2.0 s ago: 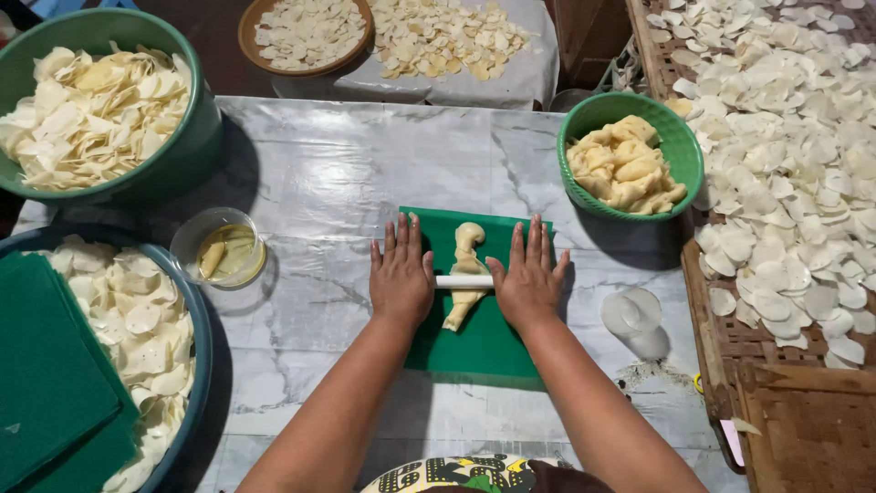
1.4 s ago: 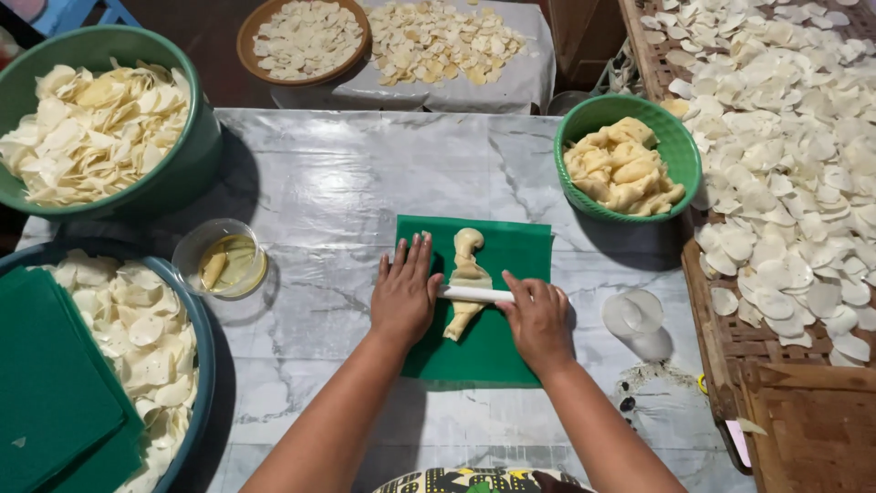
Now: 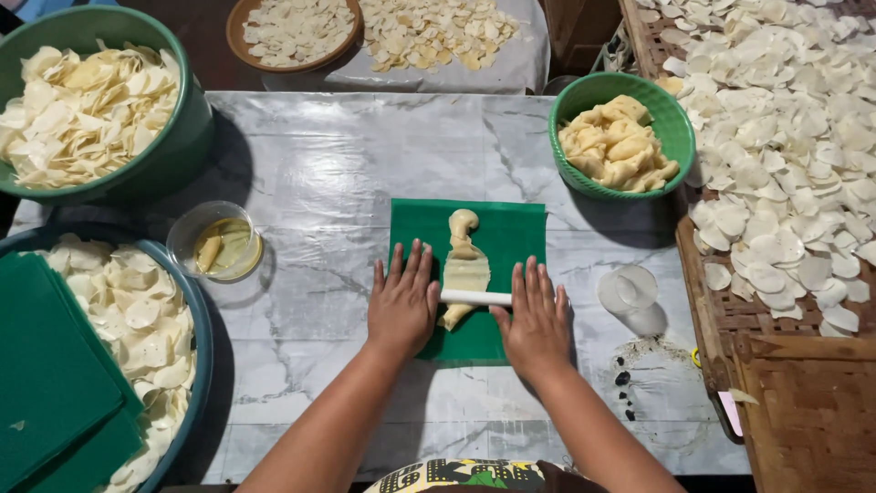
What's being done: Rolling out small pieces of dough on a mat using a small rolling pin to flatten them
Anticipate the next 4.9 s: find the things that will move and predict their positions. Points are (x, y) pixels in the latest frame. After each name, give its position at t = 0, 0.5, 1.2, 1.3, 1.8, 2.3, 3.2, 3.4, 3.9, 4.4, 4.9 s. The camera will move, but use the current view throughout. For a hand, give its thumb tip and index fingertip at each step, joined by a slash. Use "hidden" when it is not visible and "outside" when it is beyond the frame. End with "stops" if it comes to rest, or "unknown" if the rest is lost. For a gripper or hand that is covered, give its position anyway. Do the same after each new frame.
small white rolling pin: (475, 297) (475, 308) (473, 283) (469, 267) (467, 272) (462, 281) (484, 320) (482, 307) (474, 315) (472, 307) (466, 266)
strip of pale dough: (465, 271) (465, 276) (465, 298) (465, 302) (468, 302) (463, 297) (477, 302) (478, 303) (472, 300) (471, 302) (469, 309)
green plastic mat: (468, 281) (467, 285) (470, 307) (471, 311) (474, 311) (464, 311) (480, 320) stops
left hand: (438, 285)/(430, 249) (437, 302)/(428, 263) (438, 242)/(416, 207) (434, 228)/(413, 193) (430, 233)/(407, 200) (431, 248)/(408, 214) (450, 305)/(440, 268) (450, 279)/(432, 243) (432, 309)/(418, 276) (437, 290)/(416, 252) (423, 246)/(406, 211)
right hand: (491, 309)/(517, 267) (491, 322)/(516, 279) (497, 296)/(498, 270) (493, 277)/(493, 246) (488, 257)/(510, 264) (482, 255)/(508, 223) (506, 314)/(531, 275) (504, 281)/(530, 245) (517, 324)/(504, 296) (490, 301)/(504, 258) (510, 282)/(495, 256)

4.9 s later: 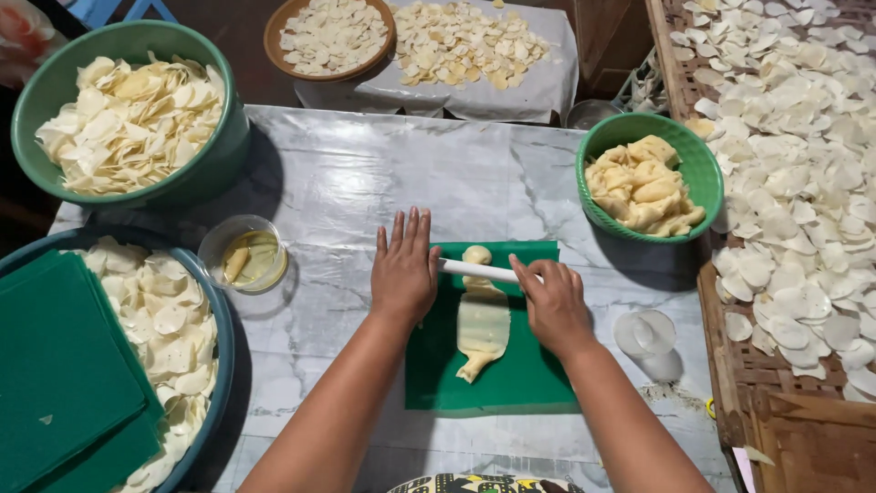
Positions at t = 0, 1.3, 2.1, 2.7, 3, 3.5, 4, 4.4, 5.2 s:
small white rolling pin: (482, 271) (481, 295) (479, 296) (512, 282) (499, 296) (488, 326) (495, 331) (484, 325) (481, 318)
strip of pale dough: (482, 314) (480, 317) (484, 312) (498, 299) (491, 299) (490, 293) (488, 297) (475, 297) (476, 299)
left hand: (441, 249)/(426, 213) (443, 267)/(427, 231) (469, 366)/(447, 314) (480, 299)/(487, 285) (373, 294)/(366, 268) (449, 299)/(431, 262) (453, 306)/(450, 265) (442, 296)/(417, 262) (449, 277)/(422, 239)
right hand: (524, 290)/(511, 263) (522, 308)/(510, 281) (534, 322)/(529, 297) (557, 317)/(555, 290) (565, 333)/(553, 300) (514, 322)/(525, 285) (520, 345)/(537, 304) (513, 334)/(513, 310) (497, 297)/(519, 256)

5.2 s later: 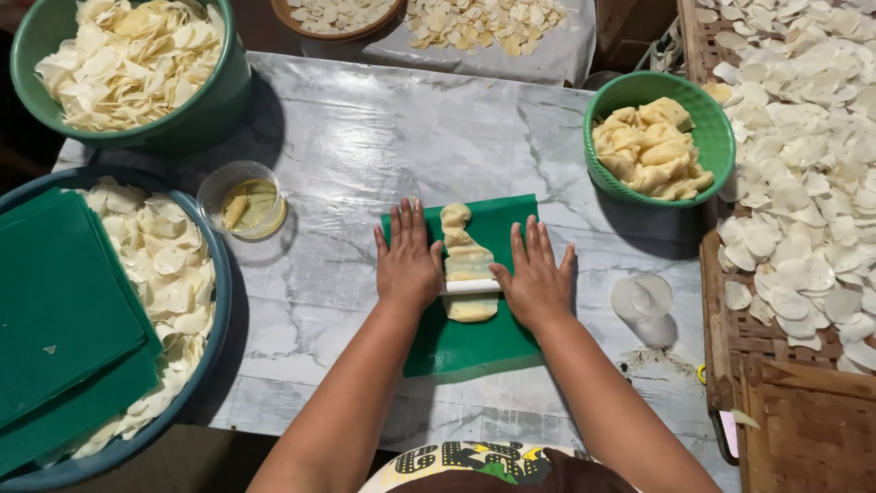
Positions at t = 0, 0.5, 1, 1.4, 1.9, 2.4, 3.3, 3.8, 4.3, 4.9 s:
small white rolling pin: (472, 286) (473, 298) (477, 320) (483, 318) (482, 331) (482, 323) (471, 342) (477, 284) (473, 289) (484, 305)
strip of pale dough: (468, 267) (467, 267) (467, 269) (467, 268) (469, 272) (473, 271) (475, 284) stops
left hand: (442, 243)/(417, 204) (440, 281)/(417, 241) (436, 297)/(415, 259) (438, 309)/(422, 266) (443, 333)/(426, 292) (440, 305)/(422, 274) (427, 334)/(415, 293) (436, 266)/(430, 224) (435, 278)/(427, 242) (437, 303)/(429, 264)
right hand: (490, 266)/(515, 227) (510, 307)/(506, 287) (514, 326)/(508, 297) (503, 333)/(515, 287) (510, 341)/(521, 298) (499, 331)/(514, 287) (521, 350)/(503, 321) (501, 308)/(509, 267) (505, 304)/(504, 278) (500, 332)/(514, 287)

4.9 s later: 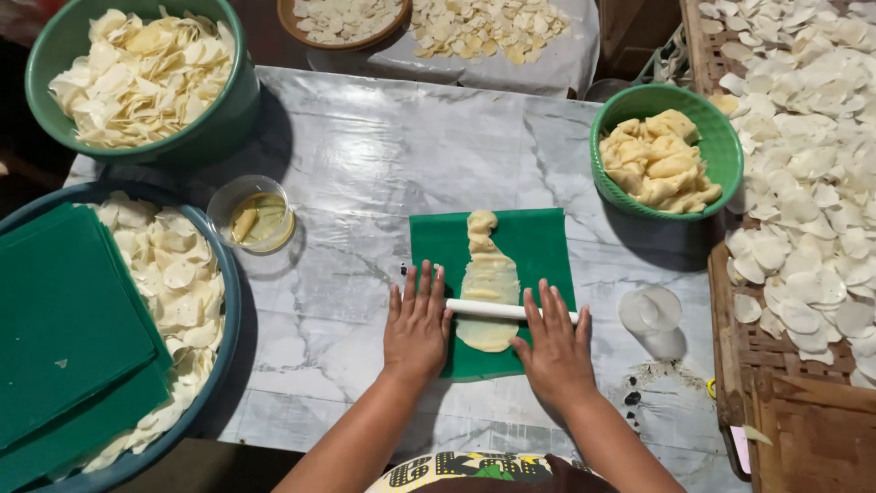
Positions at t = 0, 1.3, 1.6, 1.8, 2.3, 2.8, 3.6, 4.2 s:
small white rolling pin: (497, 311) (498, 345) (547, 305) (596, 289) (586, 294) (476, 261) (488, 265) (486, 270)
strip of pale dough: (489, 285) (490, 280) (498, 298) (497, 306) (492, 325) (496, 322) (485, 320) (478, 315)
green plastic mat: (493, 293) (498, 288) (506, 308) (506, 308) (500, 320) (494, 317) (492, 319) (484, 311)
left hand: (449, 310)/(440, 270) (454, 347)/(441, 308) (421, 239)/(405, 211) (473, 236)/(453, 209) (482, 277)/(498, 250) (473, 327)/(496, 296) (449, 254)/(439, 220) (447, 256)/(438, 218)
right hand: (513, 338)/(527, 292) (533, 354)/(532, 322) (570, 360)/(576, 327) (587, 357)/(603, 340) (581, 362)/(596, 345) (525, 279)/(509, 259) (514, 275)/(515, 243) (511, 278)/(521, 239)

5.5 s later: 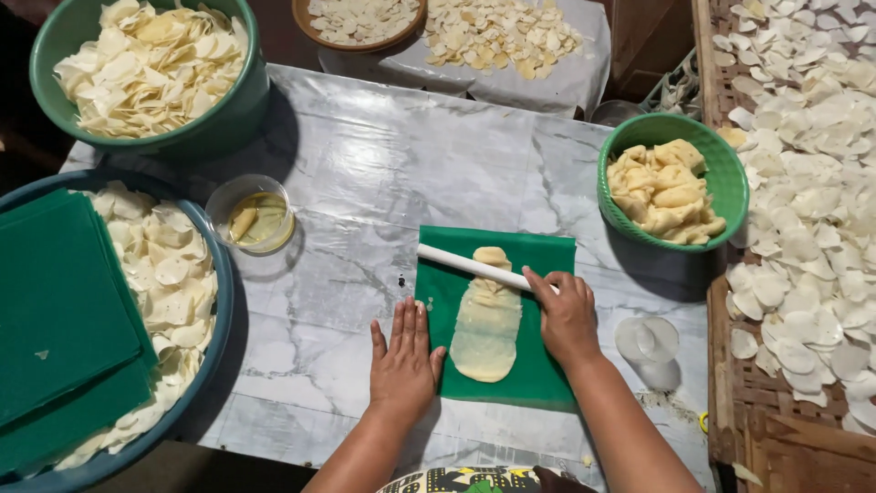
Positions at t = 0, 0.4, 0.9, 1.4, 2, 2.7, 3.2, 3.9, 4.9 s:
small white rolling pin: (489, 271) (482, 291) (490, 309) (502, 305) (498, 278) (498, 275) (488, 289) (484, 325) (488, 273)
strip of pale dough: (487, 315) (488, 318) (484, 341) (485, 347) (475, 315) (474, 320) (473, 322) (476, 313) (475, 327)
green plastic mat: (495, 315) (501, 319) (493, 342) (491, 347) (482, 314) (482, 321) (479, 321) (479, 315) (485, 330)
left hand: (442, 348)/(421, 306) (436, 314)/(423, 328) (467, 280)/(457, 235) (472, 309)/(475, 263) (460, 261)/(461, 227) (457, 255)/(442, 214) (462, 255)/(448, 212) (441, 317)/(440, 277) (446, 252)/(446, 210)
right hand: (551, 300)/(527, 268) (515, 300)/(513, 265) (507, 289)/(537, 280) (514, 300)/(538, 300) (509, 274)/(522, 265) (496, 255)/(522, 270) (506, 260)/(541, 230) (503, 340)/(523, 300) (509, 289)/(511, 264)

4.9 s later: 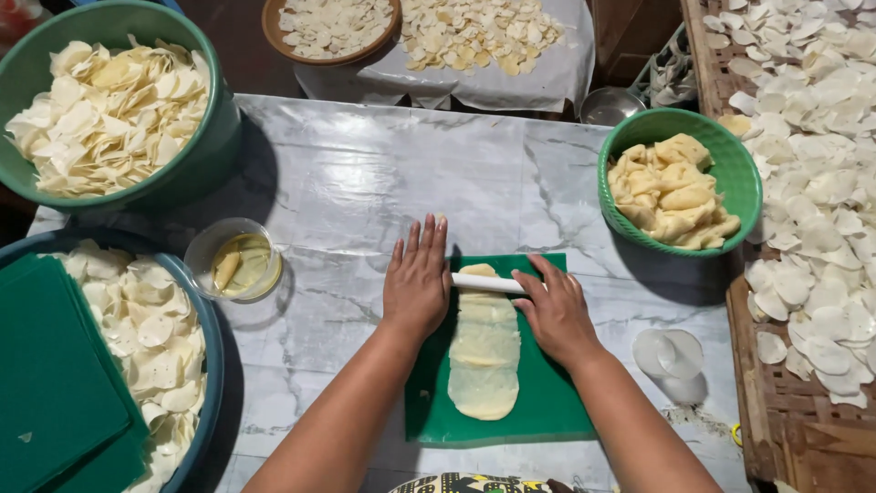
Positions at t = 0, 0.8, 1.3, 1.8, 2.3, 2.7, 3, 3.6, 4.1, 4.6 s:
small white rolling pin: (493, 285) (487, 306) (487, 323) (487, 341) (494, 359) (496, 368) (489, 405) (495, 360) (485, 321) (483, 296)
strip of pale dough: (485, 342) (483, 342) (484, 338) (484, 335) (489, 327) (495, 329) (489, 338) (489, 349) (482, 365) (482, 364)
green plastic mat: (495, 348) (490, 348) (491, 344) (487, 341) (494, 332) (500, 334) (498, 340) (495, 353) (492, 366) (490, 366)
left hand: (447, 266)/(442, 222) (448, 296)/(438, 253) (444, 300)/(433, 257) (442, 319)/(429, 274) (447, 347)/(435, 302) (455, 321)/(438, 277) (421, 424)/(436, 371) (446, 365)/(437, 322) (444, 260)/(428, 220) (454, 258)/(444, 220)
right hand: (516, 299)/(516, 272) (504, 313)/(530, 269) (506, 320)/(526, 280) (511, 333)/(528, 292) (516, 365)/(536, 322) (527, 337)/(546, 300) (533, 417)/(526, 383) (519, 380)/(530, 330) (494, 279)/(514, 240) (489, 269)/(513, 232)

